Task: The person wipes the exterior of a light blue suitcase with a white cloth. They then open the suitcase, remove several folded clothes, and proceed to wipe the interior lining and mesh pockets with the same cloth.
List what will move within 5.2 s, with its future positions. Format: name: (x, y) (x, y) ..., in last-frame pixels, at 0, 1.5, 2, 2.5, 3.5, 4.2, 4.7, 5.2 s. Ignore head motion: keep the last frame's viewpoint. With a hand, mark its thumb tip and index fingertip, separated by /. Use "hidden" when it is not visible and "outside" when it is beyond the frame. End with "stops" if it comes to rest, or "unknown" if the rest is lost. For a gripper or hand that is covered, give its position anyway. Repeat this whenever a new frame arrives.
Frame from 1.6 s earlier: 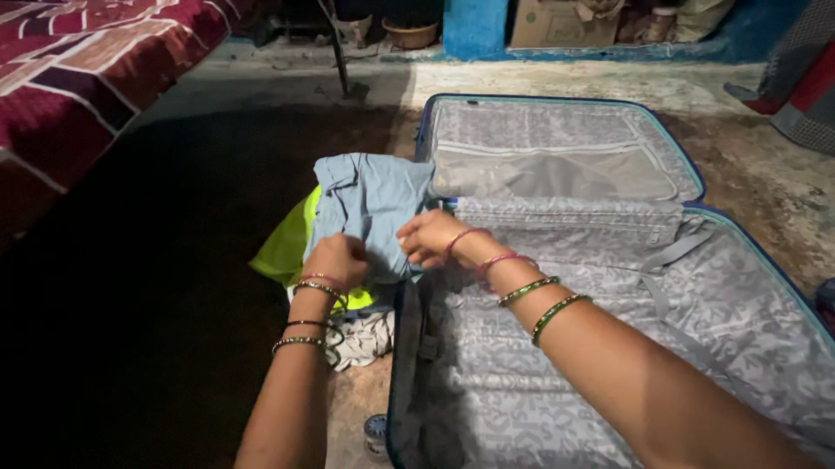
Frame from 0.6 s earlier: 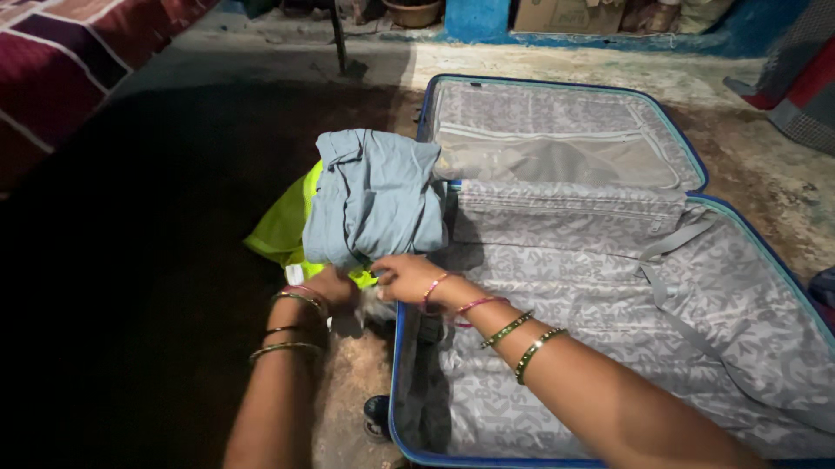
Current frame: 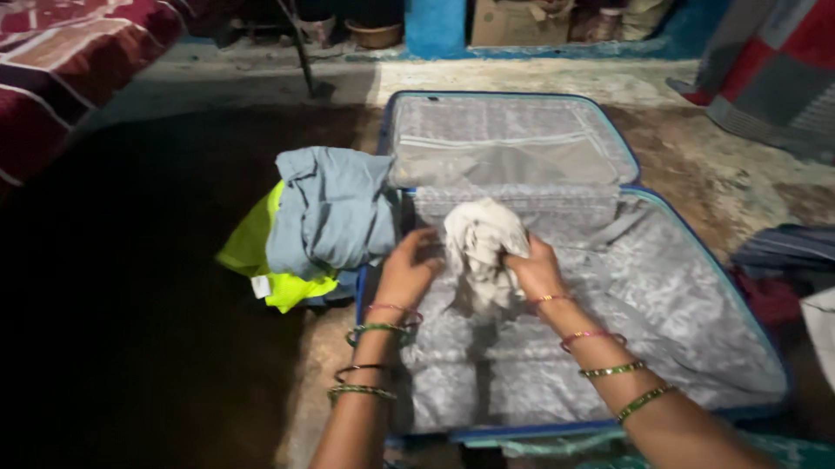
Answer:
white cloth: (483, 248) (574, 278) (549, 279) (589, 280) (578, 263) (571, 260) (533, 329) (561, 307)
left hand: (439, 264)/(433, 233) (535, 290)/(541, 235) (519, 278)/(514, 257) (554, 294)/(528, 267) (569, 300)/(545, 241) (542, 287)/(544, 251) (494, 356)/(496, 340) (502, 347)/(503, 306)
right hand: (507, 258)/(502, 234) (569, 295)/(570, 252) (556, 301)/(553, 244) (581, 274)/(572, 257) (573, 267)/(562, 254) (553, 290)/(560, 254) (547, 345)/(525, 315) (595, 311)/(595, 296)

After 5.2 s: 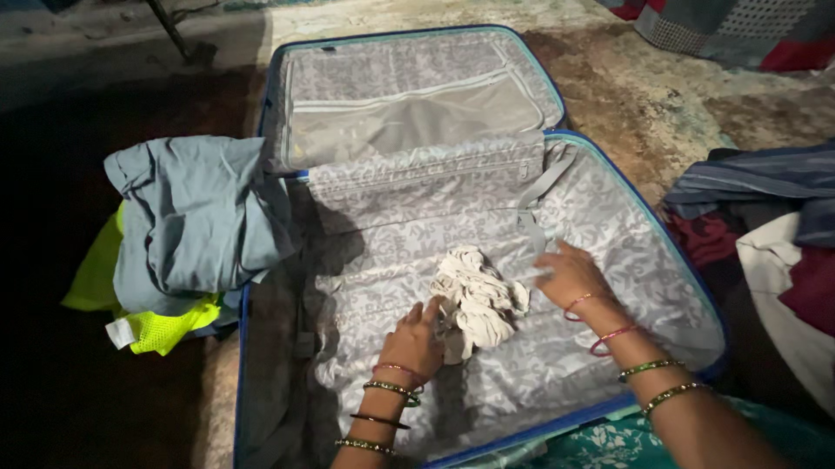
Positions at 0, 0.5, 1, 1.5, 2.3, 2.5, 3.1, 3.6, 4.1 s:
grey elastic suitcase strap: (530, 224) (547, 240) (649, 216) (724, 174) (656, 208) stops
left hand: (438, 344)/(435, 296) (469, 330)/(459, 282) (575, 287)/(564, 241) (698, 216)/(671, 182) (466, 264)/(456, 246) (399, 285)/(385, 263) (346, 307)/(319, 307) (332, 322)/(323, 325) (338, 321)/(333, 324)
right hand: (536, 281)/(535, 263) (558, 265)/(551, 254) (653, 218)/(640, 181) (745, 192)/(761, 147) (490, 292)/(469, 266) (438, 304)/(428, 272) (415, 317)/(398, 301) (415, 319)/(399, 307) (421, 321)/(405, 309)

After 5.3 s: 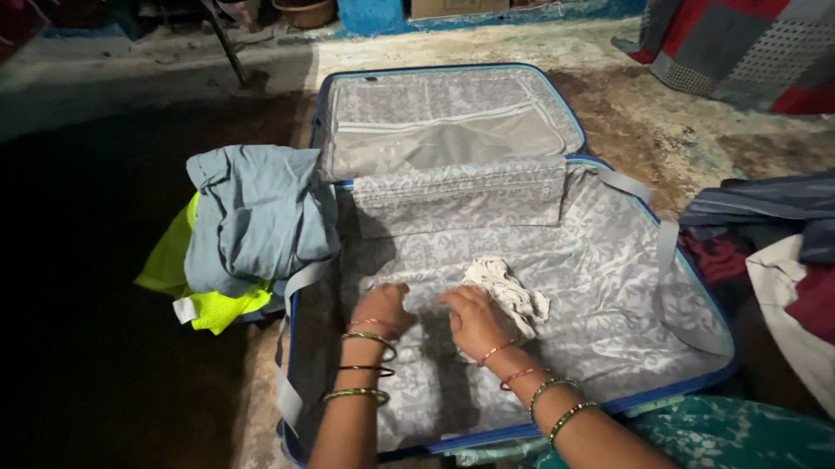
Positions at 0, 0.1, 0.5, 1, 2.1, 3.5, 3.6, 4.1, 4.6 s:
white cloth: (508, 294) (508, 301) (483, 310) (435, 297) (517, 287) (533, 269) (470, 280) (547, 268) (524, 270)
left hand: (411, 317)/(405, 293) (413, 325)/(417, 304) (422, 334)/(426, 319) (422, 334)/(402, 297) (424, 338)/(406, 297) stops
right hand: (456, 315)/(442, 301) (468, 306)/(453, 286) (502, 305)/(483, 281) (448, 322)/(429, 304) (551, 280)/(540, 277) (529, 277)/(529, 260) (483, 303)/(475, 278) (546, 275)/(548, 258) (532, 274)/(529, 262)

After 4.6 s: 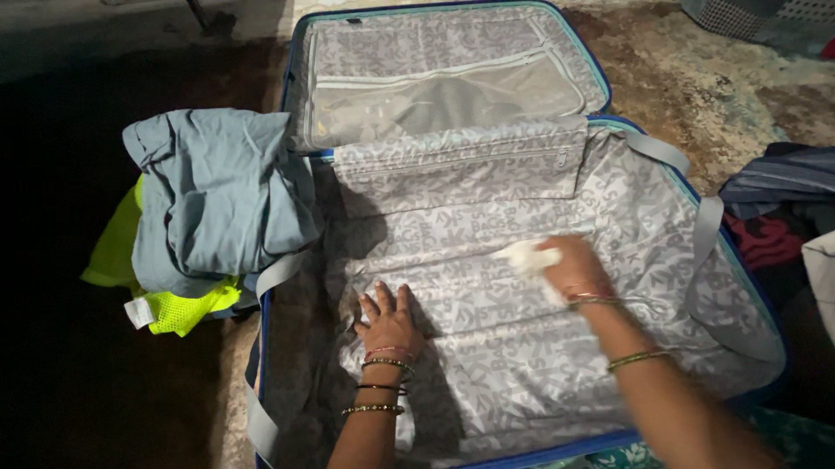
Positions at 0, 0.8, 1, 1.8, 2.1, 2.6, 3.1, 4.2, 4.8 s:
white cloth: (532, 261) (529, 345) (514, 320) (496, 368) (625, 333) (504, 331) (456, 352) (576, 323) (438, 281)
left hand: (420, 333)/(400, 283) (393, 352)/(402, 341) (398, 339)/(402, 328) (444, 336)/(438, 325) (430, 333)/(431, 326) (415, 335)/(413, 331) (421, 342)/(411, 335) (413, 344)/(414, 336) (412, 326)/(402, 277)
right hand: (540, 263)/(538, 248) (542, 326)/(539, 323) (509, 313)/(490, 296) (502, 365)/(479, 349) (644, 319)/(632, 306) (519, 336)/(499, 313) (453, 351)/(440, 327) (581, 314)/(568, 303) (463, 298)/(444, 283)

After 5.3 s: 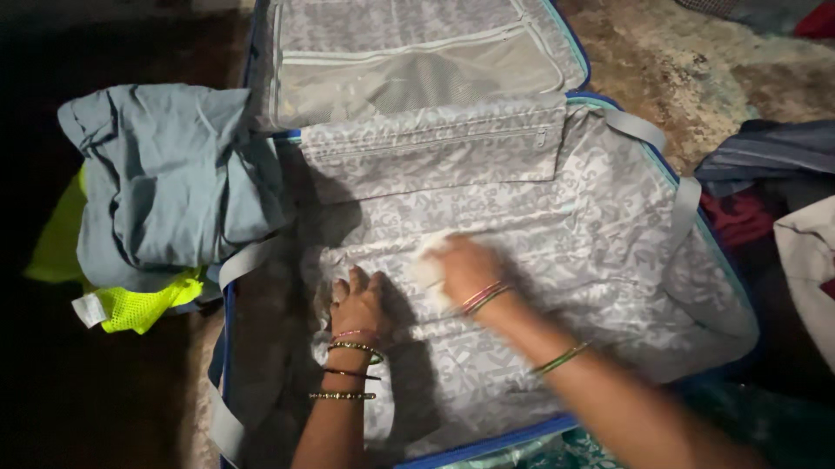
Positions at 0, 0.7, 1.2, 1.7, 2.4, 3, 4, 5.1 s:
white cloth: (434, 263) (451, 258) (512, 257) (387, 248) (418, 239) (445, 195) (384, 210) (507, 189)
left hand: (385, 315)/(378, 272) (389, 312)/(380, 271) (386, 315)/(378, 270) (391, 315)/(381, 276) (390, 316)/(377, 274) (364, 273)/(356, 233) (376, 281)/(368, 245) (369, 284)/(358, 228)
right hand: (446, 280)/(427, 259) (465, 276)/(451, 257) (526, 251)/(511, 237) (409, 257)/(386, 239) (425, 254)/(407, 232) (460, 197)/(443, 176) (380, 239)/(363, 223) (529, 203)/(510, 192)

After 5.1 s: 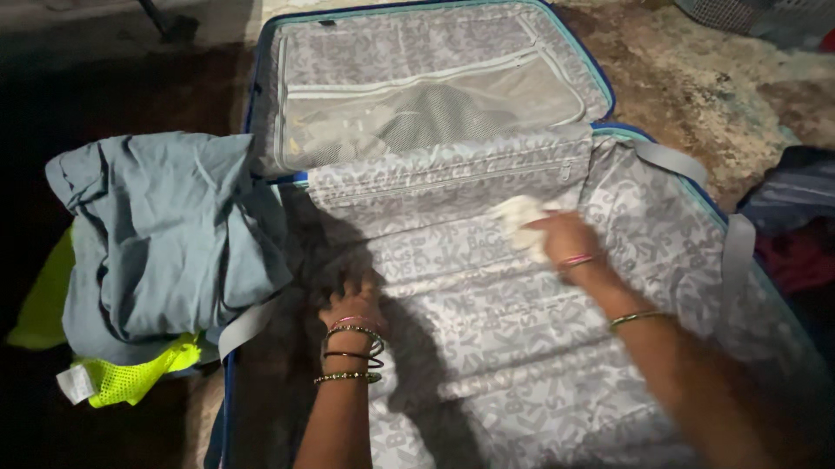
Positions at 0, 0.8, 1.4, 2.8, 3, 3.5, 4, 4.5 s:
white cloth: (524, 224) (553, 232) (529, 241) (592, 286) (498, 309) (522, 312) (471, 333) (400, 310)
left hand: (380, 332)/(368, 270) (380, 333)/(365, 269) (379, 324)/(369, 270) (395, 359)/(388, 317) (414, 375)/(404, 327) (415, 377)/(381, 325) (482, 304)/(463, 280) (417, 347)/(426, 318)
right hand: (548, 239)/(527, 228) (574, 239)/(563, 231) (558, 258)/(539, 240) (589, 314)/(572, 285) (516, 352)/(487, 322) (542, 338)/(519, 319) (495, 322)/(470, 287) (542, 339)/(519, 297)

